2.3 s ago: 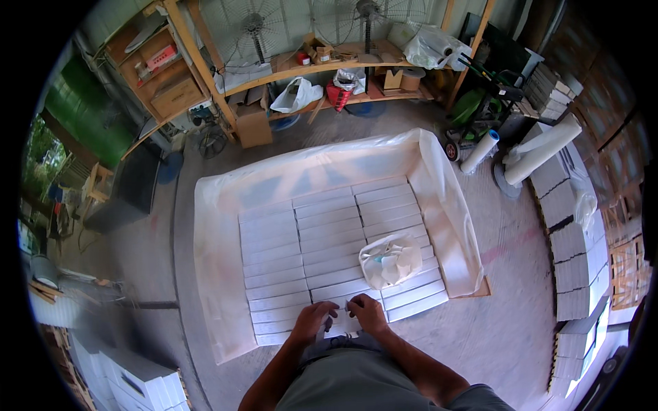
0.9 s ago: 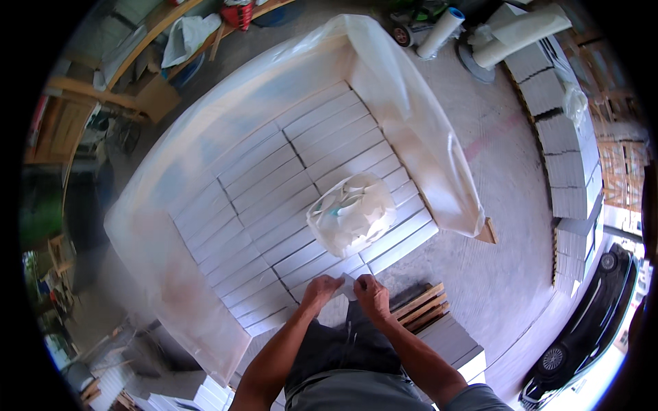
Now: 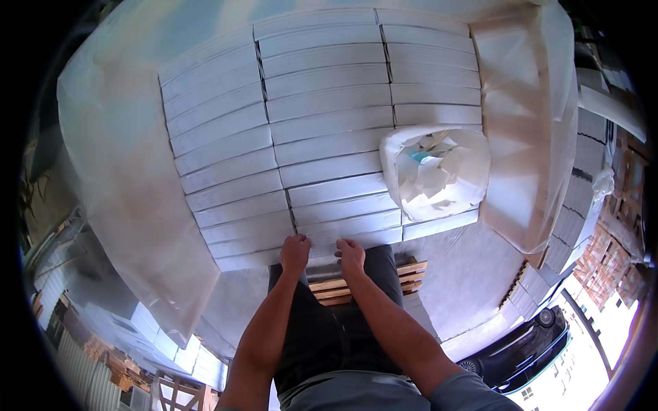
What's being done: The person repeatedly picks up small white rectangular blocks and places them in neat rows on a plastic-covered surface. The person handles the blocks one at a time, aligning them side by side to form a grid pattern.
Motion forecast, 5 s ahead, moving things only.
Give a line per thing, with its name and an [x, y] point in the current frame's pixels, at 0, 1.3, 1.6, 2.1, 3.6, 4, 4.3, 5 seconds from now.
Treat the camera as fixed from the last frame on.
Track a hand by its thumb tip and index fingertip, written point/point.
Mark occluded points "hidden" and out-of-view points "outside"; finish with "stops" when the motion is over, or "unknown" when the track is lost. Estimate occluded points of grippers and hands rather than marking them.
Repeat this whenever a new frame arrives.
stack of white labels: hidden hidden [275, 288] [306, 302] [328, 339] [322, 351] hidden hidden
white adhesive label: hidden hidden hidden hidden [372, 305] [349, 334] [348, 342] [346, 342]
left hand: [308, 240]/[305, 240] [279, 252]/[276, 253] [277, 255]/[282, 260] [295, 254]/[320, 267] [322, 302]/[358, 306] [355, 326]/[357, 304] [355, 336]/[358, 313] [356, 335]/[359, 313]
right hand: [338, 241]/[339, 240] [295, 237]/[297, 238] [342, 225]/[342, 228] [318, 284]/[314, 268] [407, 298]/[393, 297] [392, 332]/[370, 320] [395, 335]/[373, 328] [393, 340]/[372, 329]

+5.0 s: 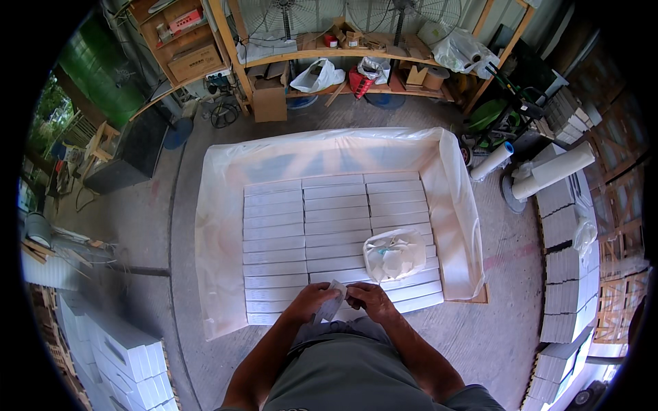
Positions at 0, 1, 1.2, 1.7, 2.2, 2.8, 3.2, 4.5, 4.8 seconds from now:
white adhesive label: [331, 300] [331, 302] [331, 303] [329, 302] [335, 306] [366, 305] [427, 303] [328, 300] [326, 299]
left hand: [336, 291]/[340, 293] [336, 294]/[337, 295] [337, 296]/[338, 296] [334, 294]/[333, 293] [340, 298]/[337, 300] [358, 297]/[354, 296] [372, 271]/[369, 273] [318, 301]/[315, 303] [317, 299]/[315, 302]
right hand: [352, 288]/[344, 292] [346, 291]/[345, 291] [345, 294]/[347, 290] [348, 293]/[350, 287] [349, 294]/[351, 292] [369, 296]/[369, 295] [431, 306]/[426, 307] [338, 300]/[339, 302] [337, 301]/[337, 303]

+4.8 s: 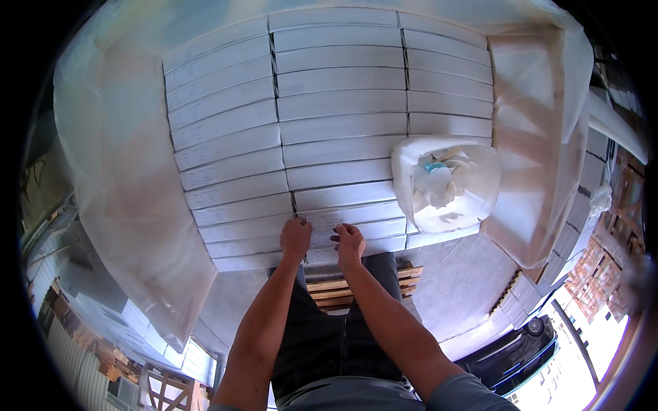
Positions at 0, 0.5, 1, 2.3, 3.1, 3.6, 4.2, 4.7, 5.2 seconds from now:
stack of white labels: hidden hidden hidden [331, 336] [345, 367] hidden hidden hidden hidden
white adhesive label: hidden hidden hidden hidden [370, 341] [370, 358] [363, 365] stops
left hand: [308, 224]/[305, 224] [306, 222]/[305, 224] [289, 233]/[286, 235] [333, 298]/[368, 307] [358, 330]/[388, 338] [381, 346]/[385, 330] [373, 352]/[374, 333] stops
right hand: [340, 226]/[339, 224] [342, 223]/[348, 228] [300, 219]/[301, 220] [353, 323]/[352, 302] [411, 329]/[404, 311] [409, 356]/[393, 338] [415, 363]/[391, 356] [412, 360]/[390, 350] [409, 364]/[388, 351]

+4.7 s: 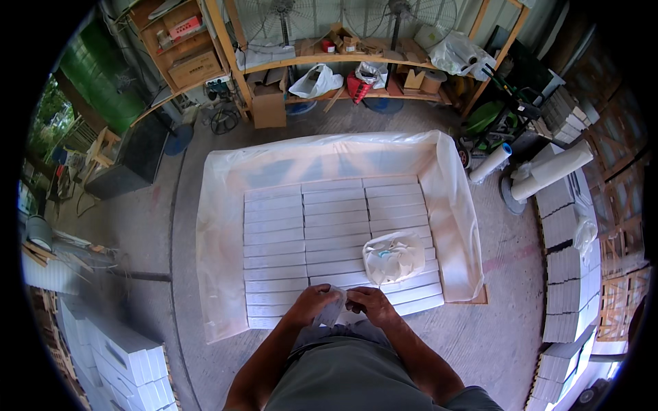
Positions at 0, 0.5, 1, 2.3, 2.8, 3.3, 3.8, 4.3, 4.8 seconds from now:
white adhesive label: [331, 306] [330, 306] [330, 305] [332, 304] [337, 309] [362, 304] [424, 300] [378, 296] [341, 302]
left hand: [336, 295]/[337, 296] [335, 294]/[337, 296] [335, 294]/[336, 296] [335, 292]/[333, 296] [340, 297]/[337, 299] [355, 297]/[353, 296] [372, 273]/[368, 276] [375, 291]/[365, 298] [331, 305]/[331, 310]
right hand: [352, 292]/[345, 298] [350, 292]/[343, 295] [350, 292]/[345, 298] [351, 293]/[351, 288] [349, 296]/[351, 293] [361, 296]/[362, 296] [430, 303]/[425, 304] [388, 296]/[389, 298] [356, 299]/[354, 301]

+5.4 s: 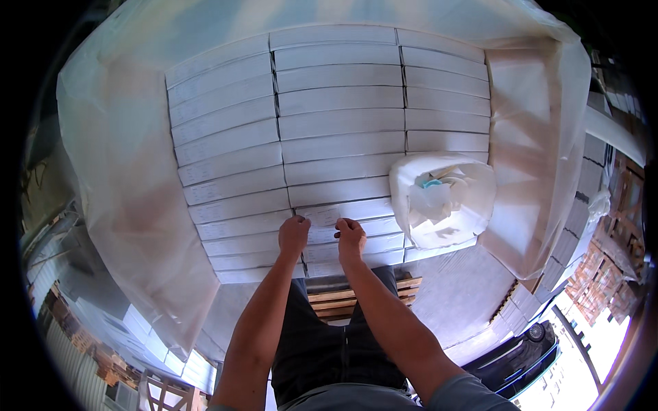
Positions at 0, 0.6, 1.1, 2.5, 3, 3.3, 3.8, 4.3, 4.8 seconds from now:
stack of white labels: hidden hidden hidden [324, 336] [344, 362] [348, 362] [353, 368] stops
left hand: [308, 221]/[305, 222] [306, 220]/[304, 220] [299, 224]/[298, 227] [322, 297]/[355, 307] [349, 327]/[379, 332] [352, 330]/[378, 337] [357, 345]/[385, 357] [357, 338]/[386, 349] [358, 346]/[392, 340]
right hand: [341, 220]/[339, 221] [337, 218]/[342, 222] [311, 213]/[309, 215] [344, 319]/[343, 309] [374, 354]/[371, 340] [370, 366]/[370, 341] [384, 356]/[380, 342] [390, 358]/[388, 347] [388, 351]/[388, 336]

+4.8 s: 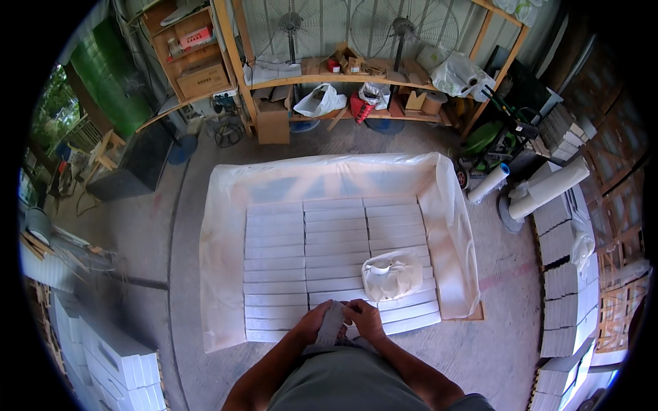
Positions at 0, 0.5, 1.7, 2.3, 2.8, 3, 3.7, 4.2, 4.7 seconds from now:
white adhesive label: hidden hidden [338, 313] [350, 298] [337, 314] [336, 315] [333, 318] stops
left hand: [330, 301]/[349, 307] [331, 299]/[349, 302] [333, 301]/[349, 305] [334, 305]/[342, 311] [339, 305]/[343, 307] [338, 305]/[343, 307] [338, 308]/[342, 310] stops
right hand: [346, 309]/[347, 307] [350, 306]/[351, 304] [354, 304]/[356, 303] [368, 295]/[366, 296] [356, 300]/[350, 301] [357, 301]/[348, 305] [352, 308]/[346, 311] [347, 311]/[346, 311] [351, 311]/[352, 306]

